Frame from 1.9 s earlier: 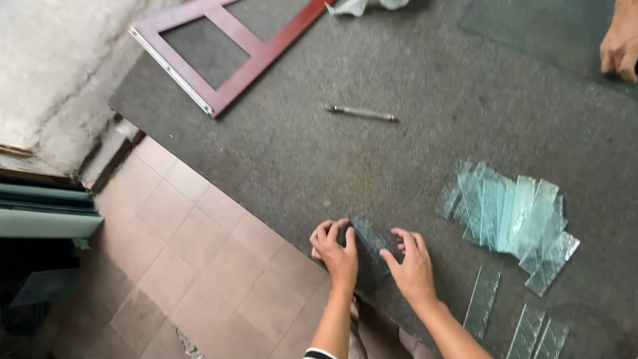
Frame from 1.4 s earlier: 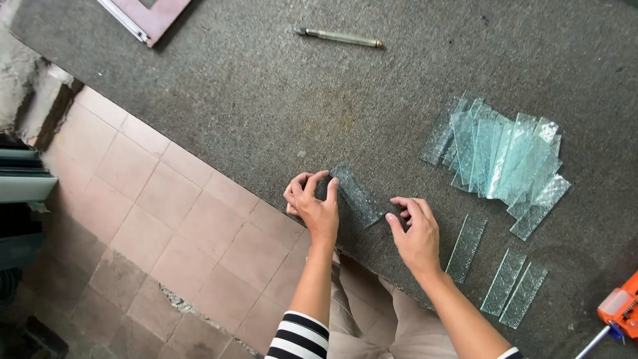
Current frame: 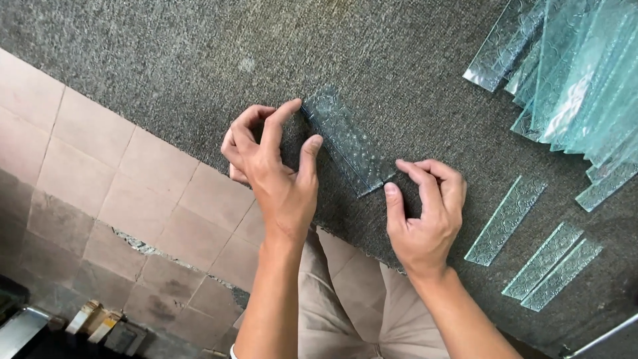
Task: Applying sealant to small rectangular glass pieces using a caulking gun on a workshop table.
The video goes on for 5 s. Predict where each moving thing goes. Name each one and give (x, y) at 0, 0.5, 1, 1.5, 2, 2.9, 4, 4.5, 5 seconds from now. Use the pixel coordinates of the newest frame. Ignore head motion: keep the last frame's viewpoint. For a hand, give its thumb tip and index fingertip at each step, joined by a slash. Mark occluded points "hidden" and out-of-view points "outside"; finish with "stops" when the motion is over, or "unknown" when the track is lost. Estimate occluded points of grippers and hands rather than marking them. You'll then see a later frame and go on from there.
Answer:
left hand: (320, 134)/(296, 105) (337, 136)/(300, 106) (336, 135)/(303, 107) (330, 132)/(299, 103) (326, 130)/(300, 108) (308, 128)/(296, 103) unknown
right hand: (392, 183)/(400, 167) (392, 177)/(401, 165) (392, 176)/(400, 166) (368, 177)/(371, 157) (358, 173)/(358, 156) (351, 178)/(362, 152) (422, 287)/(424, 261) outside outside

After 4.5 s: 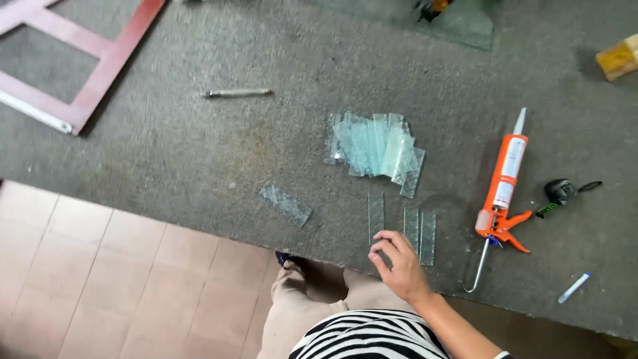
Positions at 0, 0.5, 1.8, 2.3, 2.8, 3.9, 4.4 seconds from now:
orange caulking gun: (503, 189) (503, 189) (485, 185) (500, 190) (482, 271) (381, 324) (364, 312)
right hand: (369, 252)/(370, 251) (366, 267)/(365, 266) (485, 243)/(492, 212) (493, 237)/(508, 233) outside/(486, 355) outside outside

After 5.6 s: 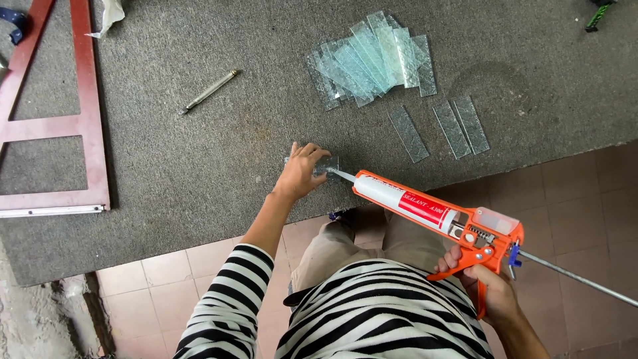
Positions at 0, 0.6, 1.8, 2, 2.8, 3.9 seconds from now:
orange caulking gun: (435, 212) (433, 213) outside outside (545, 155) (545, 155)
left hand: (327, 176)/(330, 154) (327, 173)/(328, 151) (327, 170)/(330, 149) (327, 168)/(329, 148) (330, 170)/(335, 152) (313, 175)/(288, 149)

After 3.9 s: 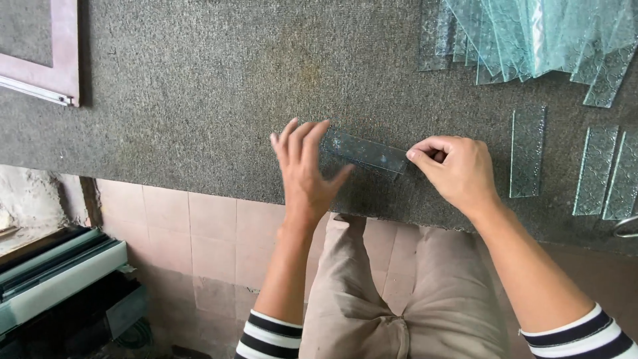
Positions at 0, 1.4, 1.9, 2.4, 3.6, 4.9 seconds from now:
left hand: (351, 166)/(332, 121) (320, 146)/(314, 141) (321, 143)/(315, 143) stops

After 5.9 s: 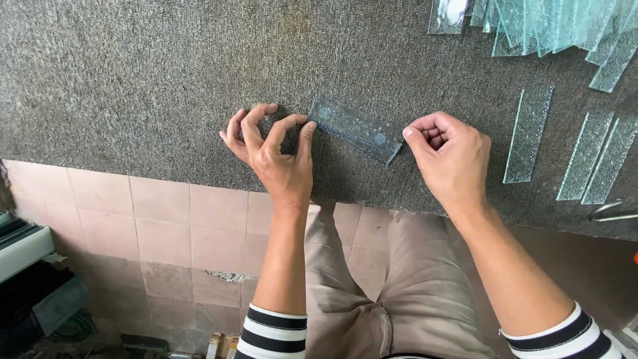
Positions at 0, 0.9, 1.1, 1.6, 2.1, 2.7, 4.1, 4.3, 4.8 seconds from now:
left hand: (310, 117)/(303, 120) (326, 114)/(303, 121) (326, 114)/(303, 120) (309, 120)/(300, 120) (302, 122)/(299, 121) (309, 120)/(304, 122) (306, 129)/(303, 125) (306, 153)/(289, 131) (274, 215)/(278, 197)
right hand: (412, 131)/(411, 132) (395, 136)/(407, 129) (395, 137)/(406, 129) (399, 136)/(410, 126) (403, 146)/(408, 126) (406, 145)/(411, 127) (404, 179)/(418, 152) (395, 192)/(416, 161) (417, 202)/(407, 175)

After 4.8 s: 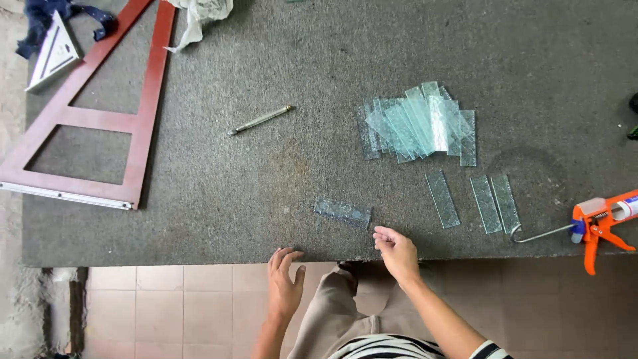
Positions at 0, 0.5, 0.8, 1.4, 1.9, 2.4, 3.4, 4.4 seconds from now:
small stack of patterned glass strips: (343, 212) (336, 212) (307, 202) (286, 196) stops
patterned glass strip: (443, 199) (443, 199) (443, 199) (443, 199) (443, 202) (433, 212) (384, 210) (388, 219)
patterned glass strip: (485, 204) (485, 204) (485, 204) (485, 204) (485, 204) (485, 192) (462, 205) (416, 195)
left hand: (301, 268)/(302, 256) (298, 276)/(300, 264) (291, 286)/(291, 273) (294, 272)/(295, 260) (461, 218)/(441, 176) (433, 222)/(426, 194) (373, 224)/(372, 203) (363, 227)/(370, 211)
right hand: (382, 243)/(374, 230) (370, 241)/(361, 225) (340, 230)/(332, 214) (358, 236)/(350, 229) (552, 226)/(552, 213) (489, 217)/(485, 201) (478, 222)/(475, 214) (429, 209)/(430, 191)

